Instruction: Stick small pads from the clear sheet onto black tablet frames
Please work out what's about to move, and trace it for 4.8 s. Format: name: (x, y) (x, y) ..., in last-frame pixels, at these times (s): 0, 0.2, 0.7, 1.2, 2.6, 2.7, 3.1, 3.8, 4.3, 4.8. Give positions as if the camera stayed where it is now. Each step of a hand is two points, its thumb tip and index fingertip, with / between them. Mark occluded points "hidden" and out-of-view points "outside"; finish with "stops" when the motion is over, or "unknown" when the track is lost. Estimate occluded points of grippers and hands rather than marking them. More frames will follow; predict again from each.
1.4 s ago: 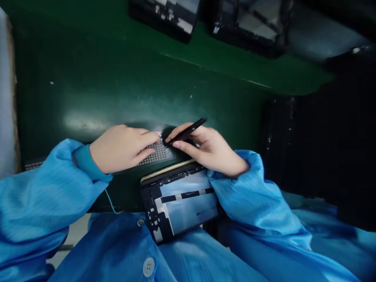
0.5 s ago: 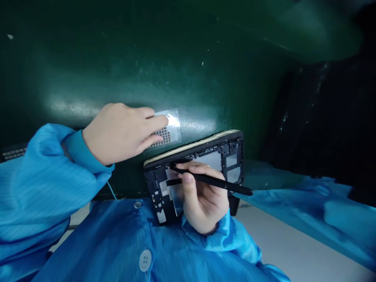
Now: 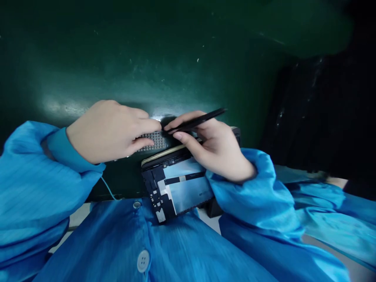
black tweezers: (196, 121) (195, 120) (233, 159) (217, 181) (261, 160) (257, 164) (189, 132) (289, 154) (263, 163) (191, 133)
left hand: (147, 138)/(150, 133) (147, 138)/(150, 134) (146, 137)/(150, 131) (148, 135)/(150, 130) (165, 139)/(152, 127) (165, 139)/(152, 127) (152, 134)/(149, 129) (162, 136)/(152, 129) (157, 136)/(151, 127) (148, 137)/(148, 129)
right hand: (174, 137)/(170, 131) (170, 135)/(165, 130) (197, 157)/(200, 151) (185, 173)/(189, 166) (223, 153)/(229, 149) (219, 155)/(227, 149) (170, 143)/(165, 138) (254, 145)/(250, 146) (228, 153)/(234, 147) (169, 145)/(165, 140)

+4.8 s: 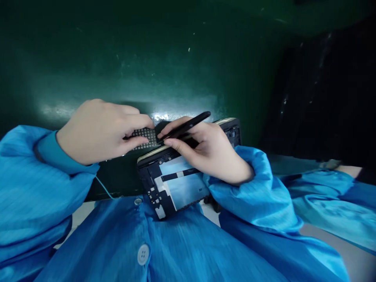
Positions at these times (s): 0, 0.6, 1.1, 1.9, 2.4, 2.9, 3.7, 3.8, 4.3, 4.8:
black tweezers: (184, 128) (301, 179) (277, 198) (251, 190) hidden hidden hidden (252, 101) (171, 89) (191, 169)
clear sheet of small pads: (145, 138) (117, 126) (117, 126) (117, 126) (68, 150) (71, 141) (75, 149) (127, 134) (138, 138) (142, 137)
black tablet frame with cream backing: (186, 172) (193, 170) (197, 166) (214, 173) hidden hidden hidden hidden hidden hidden
black tablet frame: hidden hidden hidden outside outside hidden (188, 174) (181, 174) stops
left hand: (143, 135)/(144, 127) (170, 155)/(153, 130) (178, 177)/(167, 139) (204, 173)/(178, 147) (123, 112)/(120, 120) (47, 51)/(72, 75) (155, 143)/(155, 140) (140, 125)/(143, 128) (139, 130)/(138, 128) (138, 131)/(141, 127)
right hand: (163, 141)/(159, 136) (264, 173)/(263, 169) (248, 189)/(255, 188) (211, 200)/(228, 179) outside unknown

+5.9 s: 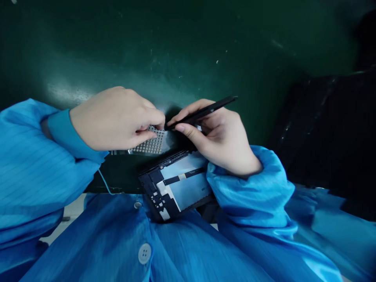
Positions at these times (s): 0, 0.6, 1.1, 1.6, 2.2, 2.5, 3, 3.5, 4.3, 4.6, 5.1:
black tweezers: (203, 113) (221, 174) (202, 119) (280, 127) (277, 151) (199, 121) (277, 146) (292, 137) (277, 125) (284, 196) (277, 197)
clear sheet of small pads: (150, 142) (150, 141) (150, 142) (150, 140) (150, 141) (151, 142) (149, 141) (150, 140) (151, 139) (108, 144) (108, 144)
black tablet frame: (183, 182) (183, 182) (183, 182) (183, 182) (183, 182) (183, 182) (183, 182) (183, 182) (183, 182) (198, 172) (197, 171)
left hand: (151, 127)/(150, 130) (152, 127)/(150, 130) (153, 130)/(150, 131) (154, 124)/(152, 131) (159, 127)/(152, 131) (156, 127)/(148, 132) (154, 126)/(151, 132) (160, 125)/(152, 131) (168, 140)/(153, 130) (178, 197)/(158, 161) (176, 189)/(155, 157)
right hand: (174, 127)/(175, 124) (185, 168)/(190, 166) (171, 130)/(171, 124) (228, 131)/(224, 129) (210, 144)/(211, 137) (169, 130)/(166, 127) (238, 140)/(240, 137) (225, 137)/(227, 131) (238, 140)/(232, 136) (261, 190)/(260, 186) (247, 187)/(249, 185)

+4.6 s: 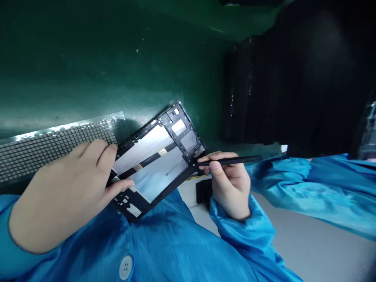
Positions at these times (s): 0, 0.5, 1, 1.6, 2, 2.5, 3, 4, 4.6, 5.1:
black tweezers: (230, 161) (226, 164) (219, 174) (198, 169) (170, 163) (69, 140) (219, 108) (154, 163) (139, 123) (128, 119)
clear sheet of small pads: (65, 145) (65, 145) (65, 145) (65, 145) (65, 145) (65, 145) (34, 157) (121, 145) stops
black tablet frame: (156, 161) (157, 160) (169, 161) outside outside outside outside hidden hidden hidden
black tablet frame: hidden hidden hidden hidden hidden hidden (145, 189) (150, 176) stops
left hand: (132, 189)/(117, 161) (132, 183)/(113, 158) (137, 176)/(117, 167) outside/(1, 63) outside unknown
right hand: (212, 161)/(213, 158) (203, 162)/(202, 160) (210, 176)/(220, 169) outside unknown

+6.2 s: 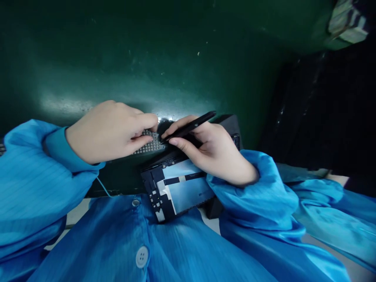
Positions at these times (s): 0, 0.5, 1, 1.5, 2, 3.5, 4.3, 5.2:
black tweezers: (189, 128) (220, 120) (259, 162) (187, 131) (227, 126) (241, 133) (273, 205) hidden
clear sheet of small pads: (150, 142) (144, 142) (145, 141) (146, 143) (144, 141) (141, 140) (107, 141) (107, 141)
black tablet frame: (186, 182) (186, 182) (186, 182) (186, 182) (186, 182) (186, 182) (207, 174) outside
left hand: (145, 134)/(145, 134) (145, 134)/(144, 133) (155, 132)/(146, 133) (148, 138)/(144, 136) (147, 137)/(144, 136) (151, 137)/(147, 132) (186, 180)/(182, 140) outside/(61, 1)
right hand: (168, 138)/(164, 133) (191, 135)/(187, 131) (223, 153)/(229, 150) (168, 143)/(165, 137) (198, 138)/(196, 135) (210, 150)/(206, 144) (245, 195)/(252, 195) unknown

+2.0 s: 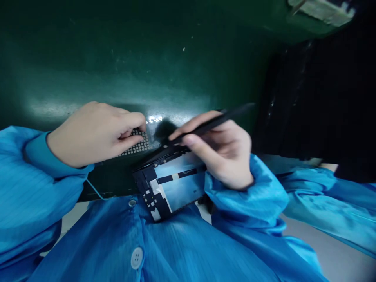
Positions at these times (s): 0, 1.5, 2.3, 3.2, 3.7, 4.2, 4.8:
black tweezers: (211, 124) (225, 130) (265, 199) hidden hidden (323, 204) (177, 96)
clear sheet of small pads: (135, 143) (132, 141) (97, 144) (97, 144) (97, 144) (97, 144) (127, 142)
black tablet frame: (179, 178) (179, 178) (199, 172) outside hidden hidden hidden
left hand: (137, 138)/(134, 137) (140, 138)/(138, 133) (178, 178)/(173, 139) (48, 1)/(32, 6) outside/(49, 47) (31, 9)/(57, 24) (138, 137)/(135, 139)
right hand: (184, 137)/(183, 134) (197, 148)/(193, 143) (238, 190)/(244, 190) unknown

